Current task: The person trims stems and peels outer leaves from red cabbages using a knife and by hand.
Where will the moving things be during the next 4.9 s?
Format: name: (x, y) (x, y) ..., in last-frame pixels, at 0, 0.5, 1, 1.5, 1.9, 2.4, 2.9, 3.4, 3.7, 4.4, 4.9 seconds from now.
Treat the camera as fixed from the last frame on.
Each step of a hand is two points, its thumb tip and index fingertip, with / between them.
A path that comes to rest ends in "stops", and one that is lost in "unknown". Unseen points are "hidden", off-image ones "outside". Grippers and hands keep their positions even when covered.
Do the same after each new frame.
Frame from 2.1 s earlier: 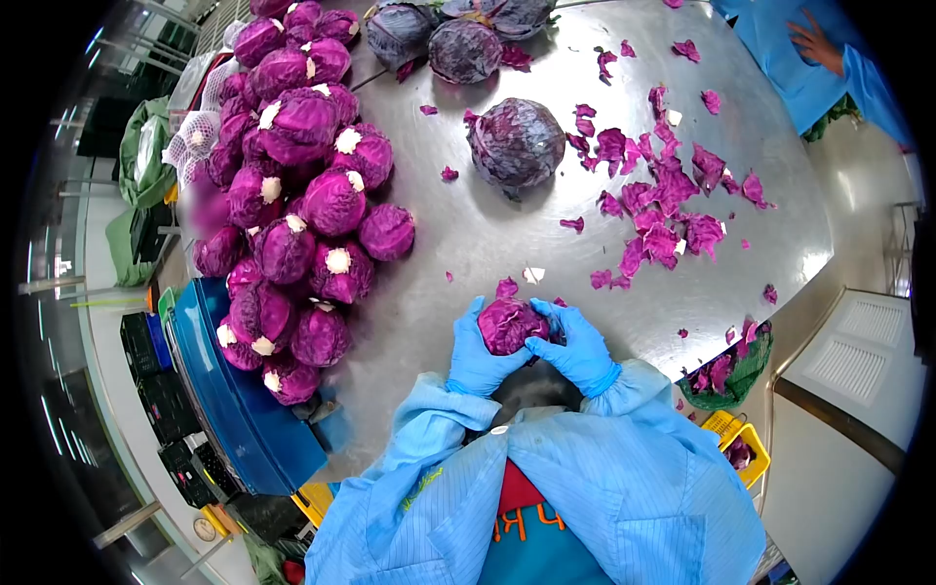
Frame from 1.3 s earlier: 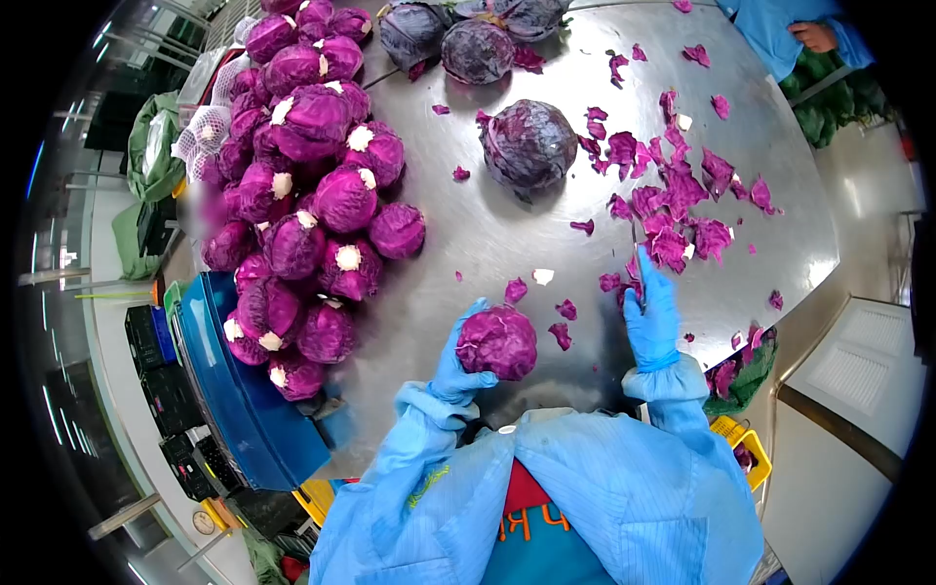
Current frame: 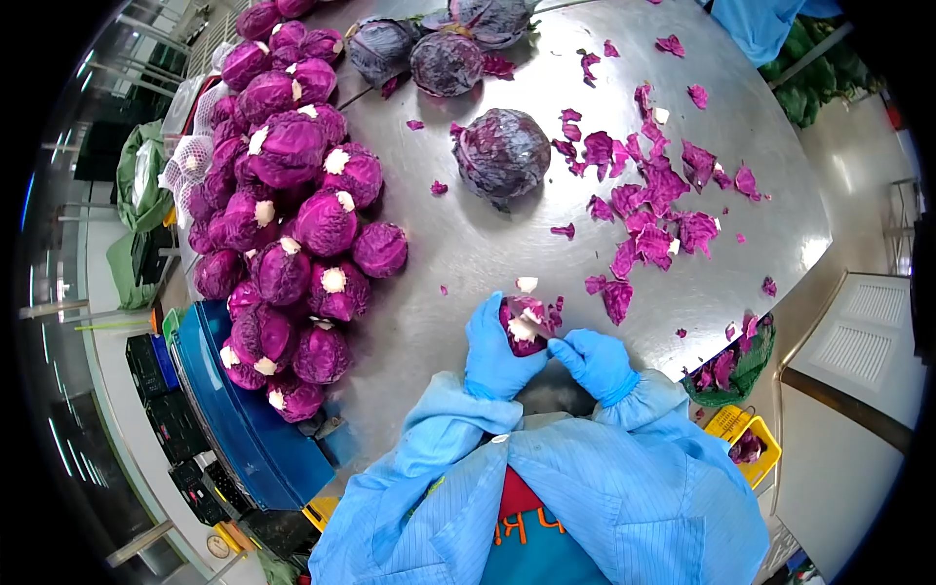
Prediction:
small red cabbage: (524, 325) (525, 336) (531, 332) (529, 338) (505, 338) (504, 340) (510, 347) (509, 346) (511, 342) (507, 342) (493, 349)
curved knife: (543, 331) (531, 330) (529, 314) (526, 303) (524, 294) (497, 304) (519, 336) (541, 341) (541, 340) (523, 298) (551, 287)
left hand: (550, 352)/(496, 294) (548, 359)/(495, 307) (552, 353)/(496, 303) (549, 363)/(496, 308) (532, 355)/(475, 312) (527, 353)/(475, 316) (533, 370)/(496, 317) (531, 387)/(484, 310) (539, 374)/(489, 310) (527, 367)/(483, 312) (515, 383)/(477, 319)
right hand: (552, 346)/(564, 350) (547, 341)/(556, 351) (540, 322)/(558, 344) (543, 321)/(551, 299) (516, 332)/(517, 320) (511, 336)/(523, 326) (524, 353)/(531, 339) (520, 358)/(528, 329) (528, 353)/(527, 325) (514, 335)/(508, 323) (550, 319)/(532, 326)

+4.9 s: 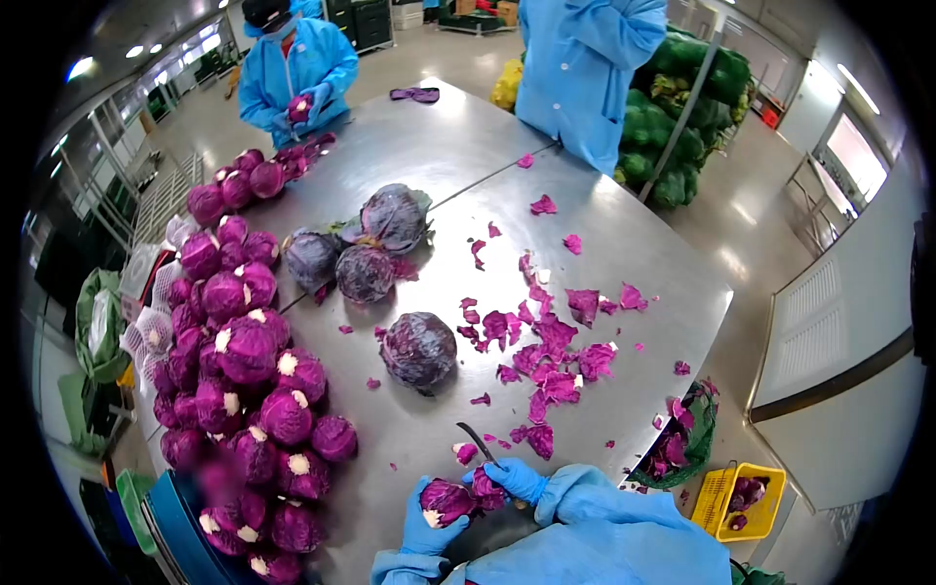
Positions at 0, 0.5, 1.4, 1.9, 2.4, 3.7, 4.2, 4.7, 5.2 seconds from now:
small red cabbage: (445, 502) (441, 498) (463, 498) (454, 496) (483, 531) (475, 512) (479, 512) (471, 516) (486, 522)
curved knife: (480, 445) (598, 377) (597, 377) (687, 432) (545, 434) (502, 469) (502, 487) (563, 459) (516, 485)
pile of purple cabbage leaf scraps: (553, 358) (553, 358) (579, 340) (573, 319) stops
left hand: (470, 523)/(425, 482) (464, 512)/(410, 490) (487, 504)/(432, 491) (470, 496)/(420, 488) (476, 532)/(469, 514) (484, 525)/(458, 493) (479, 525)/(458, 493) (453, 528)/(455, 494) (476, 527)/(476, 497)
right hand: (485, 468)/(473, 478) (581, 389)/(577, 381) (575, 383)/(583, 365) (673, 421)/(671, 415) (537, 464)/(527, 451) (504, 508)/(493, 479) (514, 497)/(509, 480) (541, 475)/(541, 443) (506, 510)/(499, 488)

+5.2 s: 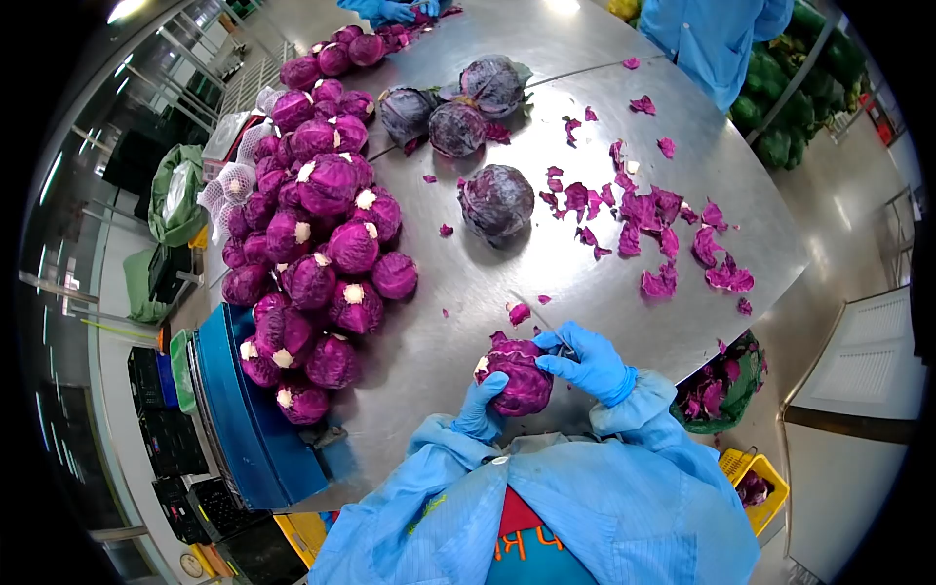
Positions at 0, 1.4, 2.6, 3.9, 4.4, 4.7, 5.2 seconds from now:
curved knife: (557, 342) (515, 342) (554, 304) (537, 317) (554, 306) (550, 293) (595, 257)
left hand: (504, 376)/(515, 351) (522, 394)/(529, 362) (522, 385)/(525, 348) (516, 386)/(505, 332) (521, 408)/(524, 356) (527, 391)/(521, 340) (501, 354)/(511, 334)
right hand: (540, 366)/(540, 342) (535, 367)/(527, 352) (538, 348)/(535, 340) (529, 354)/(520, 338) (539, 332)/(540, 327) (545, 325)/(542, 311) (583, 279)/(585, 258)

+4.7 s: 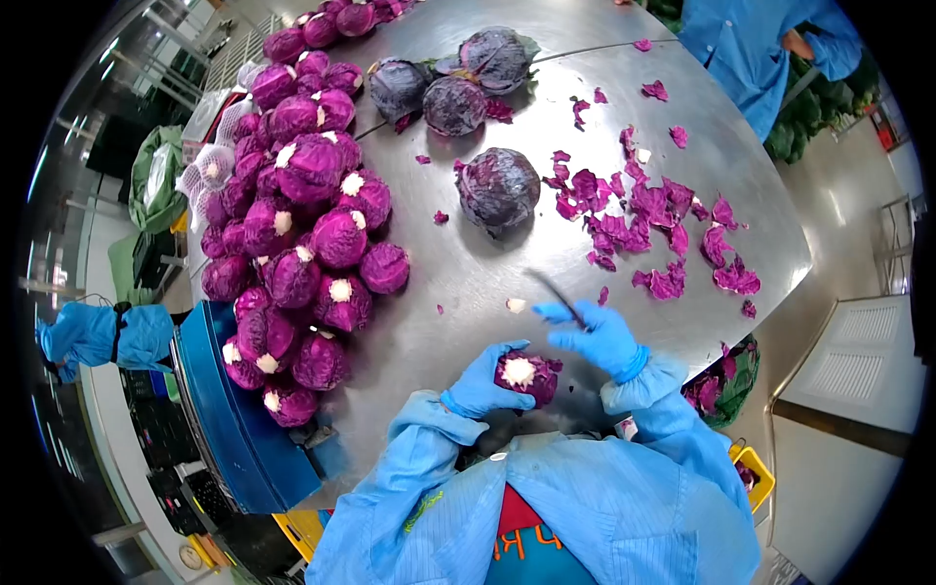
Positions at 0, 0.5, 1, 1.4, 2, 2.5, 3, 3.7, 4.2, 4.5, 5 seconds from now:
small red cabbage: (525, 379) (511, 369) (462, 343) (482, 331) (477, 335) (465, 349) (453, 350) (485, 346) (491, 339) (494, 346) (487, 335)
curved knife: (560, 298) (610, 260) (563, 303) (528, 307) (538, 300) (580, 264) (536, 300) (548, 316) (531, 304) (519, 292) (547, 300)
left hand: (532, 403)/(524, 344) (506, 366)/(514, 339) (422, 335)/(486, 324) (437, 328)/(485, 310) (431, 334)/(484, 314) (446, 338)/(505, 336) (450, 338)/(488, 334) (508, 366)/(460, 327) (510, 359)/(470, 324) (486, 369)/(449, 321) (510, 348)/(467, 317)
right hand: (554, 334)/(550, 318) (596, 284)/(598, 260) (544, 334)/(537, 316) (499, 359)/(511, 298) (511, 341)/(513, 321) (543, 286)/(540, 277) (526, 331)/(519, 309) (546, 343)/(544, 336) (525, 340)/(524, 312) (511, 325)/(506, 309) (539, 329)/(534, 321)

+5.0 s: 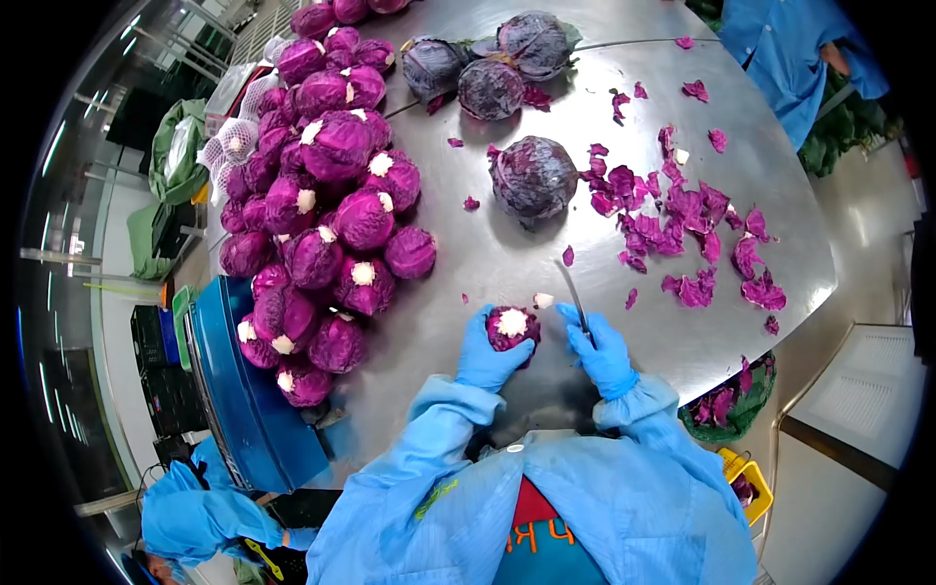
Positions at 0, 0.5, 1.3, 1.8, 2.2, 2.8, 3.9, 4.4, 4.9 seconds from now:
small red cabbage: (512, 331) (522, 340) (517, 358) (512, 355) (516, 352) (518, 350) (511, 380) (492, 374) (506, 360)
curved knife: (576, 300) (534, 349) (545, 315) (516, 349) (515, 345) (532, 336) hidden (522, 329) (523, 329)
left hand: (535, 345)/(493, 310) (534, 356)/(523, 336) (531, 380)/(498, 332) (526, 373)/(498, 337) (532, 373)/(504, 334) (534, 370)/(507, 330) (528, 396)/(506, 353) (511, 400)/(465, 352) (523, 375)/(482, 337)
right hand: (566, 329)/(562, 319) (549, 368)/(567, 368) (557, 330)/(562, 355) (532, 361)/(539, 375) (530, 354)/(541, 368) (530, 362)/(535, 352) (587, 313)/(593, 296) (511, 363)/(526, 365) (520, 354)/(534, 342)

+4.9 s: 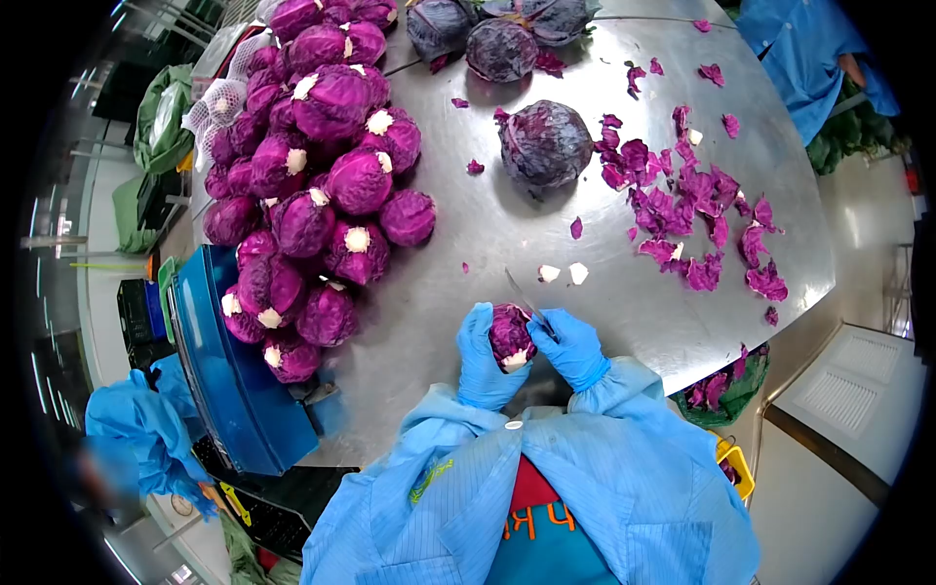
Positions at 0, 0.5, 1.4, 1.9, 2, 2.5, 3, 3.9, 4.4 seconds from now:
small red cabbage: (510, 336) (489, 350) (496, 343) (488, 353) (489, 349) (483, 330) (491, 324) (496, 319) (493, 312)
curved knife: (529, 304) (657, 238) (508, 291) (608, 240) (593, 251) (503, 282) (570, 229) (607, 315) (560, 320)
left hand: (527, 353)/(487, 312) (512, 370)/(469, 327) (515, 372)/(480, 310) (498, 376)/(477, 323) (499, 380)/(482, 318) (497, 349)/(464, 298) (476, 322)/(481, 296) (492, 315)/(491, 293) (503, 321)/(473, 291)
right hand: (526, 331)/(540, 319) (642, 266)/(660, 248) (507, 333)/(509, 316) (607, 267)/(613, 248) (585, 278)/(592, 255) (506, 313)/(508, 309) (559, 257)/(569, 240) (570, 312)/(574, 290) (525, 332)/(535, 288)

